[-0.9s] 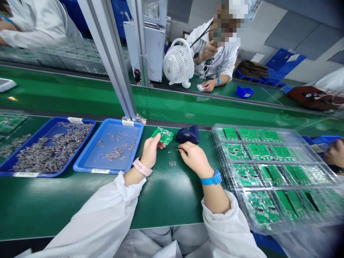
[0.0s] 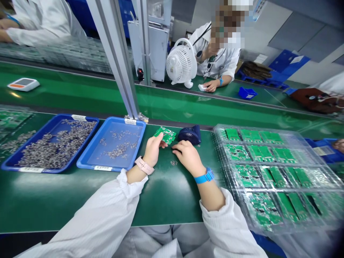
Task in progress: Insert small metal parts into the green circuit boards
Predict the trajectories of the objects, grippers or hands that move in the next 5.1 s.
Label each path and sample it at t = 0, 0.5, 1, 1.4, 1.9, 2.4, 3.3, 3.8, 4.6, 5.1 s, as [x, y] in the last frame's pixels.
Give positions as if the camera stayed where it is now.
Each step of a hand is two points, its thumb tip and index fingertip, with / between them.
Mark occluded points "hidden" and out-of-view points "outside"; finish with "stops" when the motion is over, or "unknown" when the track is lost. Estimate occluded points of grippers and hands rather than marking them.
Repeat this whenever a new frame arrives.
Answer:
green circuit board: [166, 135] [165, 135] [166, 135] [179, 142] [182, 152] [180, 150] [177, 147] [176, 148] [176, 147] [171, 141]
small metal part: hidden hidden [177, 149] [193, 146] [188, 147] [189, 146] [185, 150] hidden hidden hidden
left hand: [163, 132]/[165, 141] [163, 132]/[164, 141] [165, 133]/[167, 145] [179, 144]/[179, 151] [182, 146]/[183, 152] [181, 146]/[181, 153] [178, 142]/[178, 153] [178, 143]/[177, 154] [176, 142]/[176, 152] [170, 137]/[169, 145]
right hand: [175, 151]/[173, 149] [175, 152]/[173, 152] [180, 150]/[176, 150] [194, 146]/[193, 145] [189, 149]/[188, 148] [190, 147]/[190, 147] [188, 151]/[184, 153] [186, 153]/[183, 155] [184, 153]/[179, 155] [208, 147]/[204, 144]

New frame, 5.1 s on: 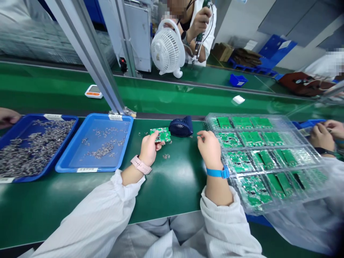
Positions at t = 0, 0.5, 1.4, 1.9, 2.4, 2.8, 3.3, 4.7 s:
green circuit board: [161, 135] [161, 134] [161, 134] [161, 134] [161, 135] [161, 135] [164, 137] [170, 138]
left hand: [159, 130]/[159, 139] [159, 130]/[158, 138] [160, 130]/[161, 138] [160, 130]/[160, 138] [160, 130]/[160, 138] [160, 130]/[161, 139] [164, 132]/[165, 143] [169, 139]/[167, 146]
right hand: [200, 137]/[195, 134] [192, 143]/[190, 142] [180, 145]/[177, 145] [179, 143]/[178, 144] [180, 141]/[178, 143] [181, 141]/[178, 142] [178, 143]/[177, 141] [178, 143]/[179, 142]

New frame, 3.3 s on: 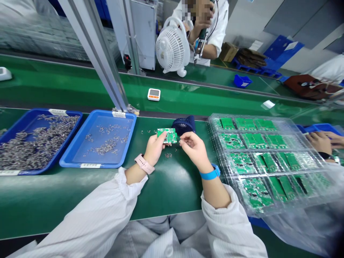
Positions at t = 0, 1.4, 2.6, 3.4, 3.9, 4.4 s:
green circuit board: [167, 135] [172, 137] [173, 138] [171, 136] [177, 146] [236, 166]
left hand: [167, 131]/[168, 142] [172, 138]/[170, 145] [173, 139]/[170, 146] [170, 137]/[169, 145] [176, 142]/[179, 147] [175, 142]/[178, 148]
right hand: [181, 142]/[180, 140] [181, 142]/[182, 141] [179, 143]/[181, 142] [182, 140]/[181, 136] [184, 143]/[186, 144] [253, 166]/[249, 161]

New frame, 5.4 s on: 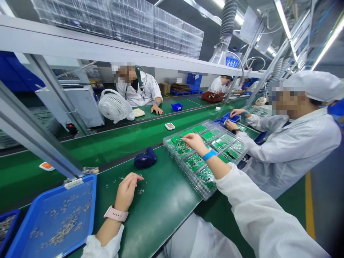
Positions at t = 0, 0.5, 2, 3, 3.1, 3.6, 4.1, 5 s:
green circuit board: hidden [182, 135] [115, 173] [120, 173] stops
left hand: [136, 176]/[143, 181] [137, 176]/[142, 181] [107, 175]/[113, 181] [114, 175]/[117, 182] [116, 174]/[120, 180] stops
right hand: [183, 140]/[182, 140] [179, 138]/[178, 134] [131, 176]/[130, 175] [149, 181]/[147, 182] [152, 177]/[150, 179] [148, 175]/[146, 175] [147, 174]/[145, 175] [173, 223]/[166, 211]

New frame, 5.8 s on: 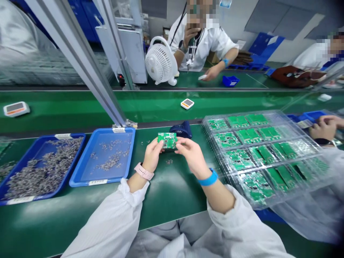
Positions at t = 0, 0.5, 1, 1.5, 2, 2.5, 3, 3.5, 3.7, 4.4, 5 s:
green circuit board: [167, 140] [168, 145] [167, 144] [167, 144] [169, 147] [171, 149] [172, 149] [173, 149] [170, 147] [165, 143] [167, 144]
left hand: [163, 140]/[165, 145] [170, 143]/[172, 145] [167, 143]/[169, 146] [168, 146]/[170, 149] [170, 149]/[170, 149] [173, 150]/[172, 151] [174, 151]/[173, 151] [174, 151]/[174, 151] [171, 149]/[171, 148] [165, 143]/[166, 148] [167, 143]/[169, 145]
right hand: [177, 146]/[177, 146] [174, 143]/[174, 143] [178, 140]/[177, 142] [176, 143]/[176, 145] [177, 144]/[177, 146] [176, 144]/[177, 147] [177, 144]/[177, 147] [176, 144]/[178, 146] [177, 143]/[178, 145] [185, 150]/[184, 151] [182, 143]/[181, 139]

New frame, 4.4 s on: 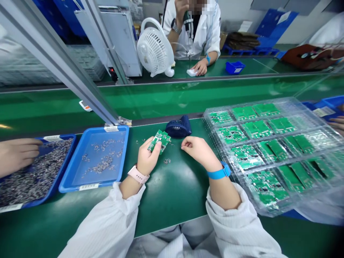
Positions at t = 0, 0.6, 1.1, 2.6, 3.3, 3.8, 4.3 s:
right hand: [183, 148]/[182, 149] [178, 141]/[178, 137] [179, 140]/[179, 136] [176, 140]/[176, 138] [176, 139]/[176, 135] [175, 140]/[175, 138] [174, 142]/[174, 142]

